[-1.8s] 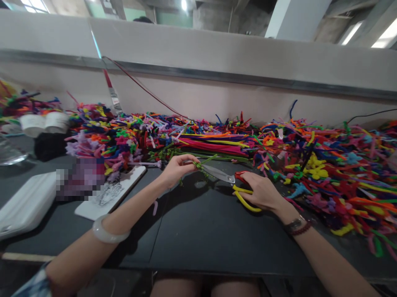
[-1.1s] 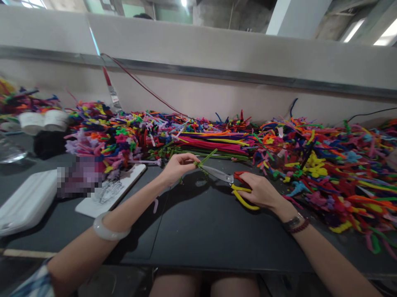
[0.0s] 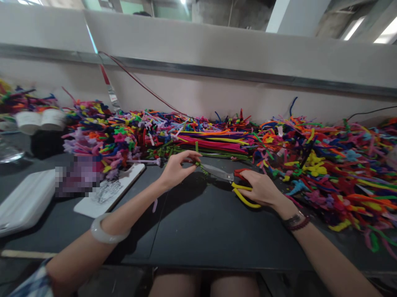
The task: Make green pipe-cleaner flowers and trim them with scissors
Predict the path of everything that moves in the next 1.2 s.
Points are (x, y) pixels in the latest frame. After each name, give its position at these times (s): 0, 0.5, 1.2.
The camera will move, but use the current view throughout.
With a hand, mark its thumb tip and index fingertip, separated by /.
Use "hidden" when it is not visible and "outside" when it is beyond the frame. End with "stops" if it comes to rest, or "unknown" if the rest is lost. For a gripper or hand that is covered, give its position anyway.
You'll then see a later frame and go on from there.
left hand: (195, 165)/(202, 157) (198, 164)/(200, 156) (197, 167)/(198, 167)

